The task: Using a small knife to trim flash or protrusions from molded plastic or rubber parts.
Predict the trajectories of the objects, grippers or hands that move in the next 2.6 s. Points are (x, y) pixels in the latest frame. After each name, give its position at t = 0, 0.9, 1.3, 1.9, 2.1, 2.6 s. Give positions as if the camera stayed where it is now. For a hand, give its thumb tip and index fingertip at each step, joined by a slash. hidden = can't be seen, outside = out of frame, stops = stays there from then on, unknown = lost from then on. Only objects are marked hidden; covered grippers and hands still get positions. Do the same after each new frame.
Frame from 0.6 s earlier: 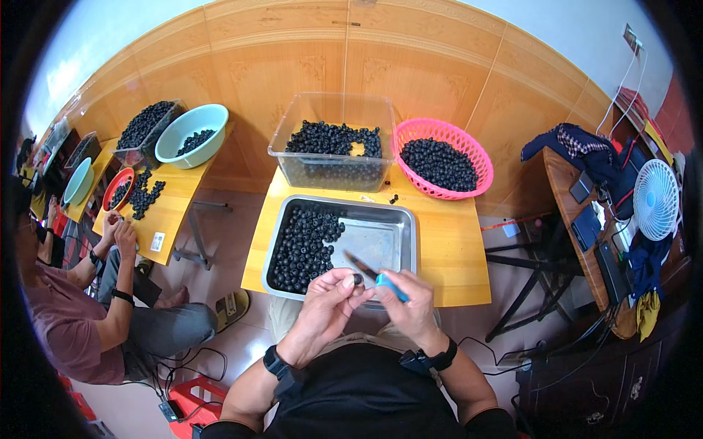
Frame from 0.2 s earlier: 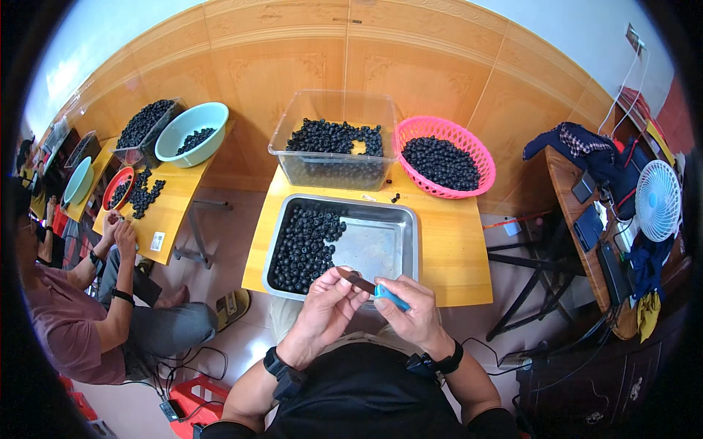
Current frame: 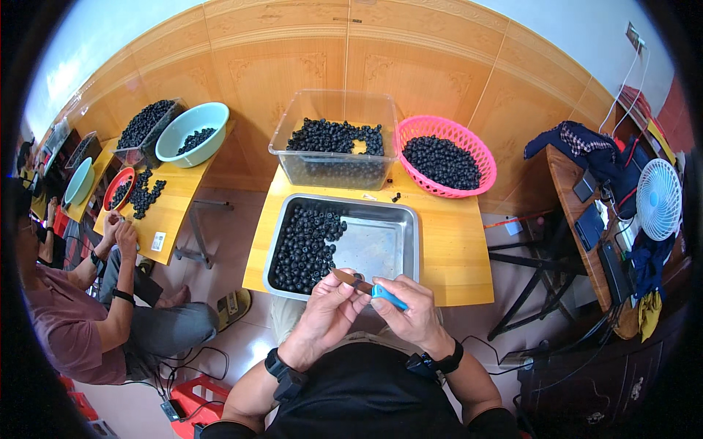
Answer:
small knife with turquoise handle: (372, 290) (370, 289) (434, 209) (428, 239) (427, 255) (404, 269)
left hand: (347, 282)/(351, 273) (358, 291)/(366, 283) (359, 290)/(358, 286) (338, 262)/(335, 252) (334, 251)/(330, 249) (345, 257)/(348, 250)
right hand: (375, 300)/(377, 280) (365, 300)/(366, 278) (423, 214)/(432, 198) (421, 241)/(426, 231) (419, 257)/(423, 248) (400, 276)/(404, 265)

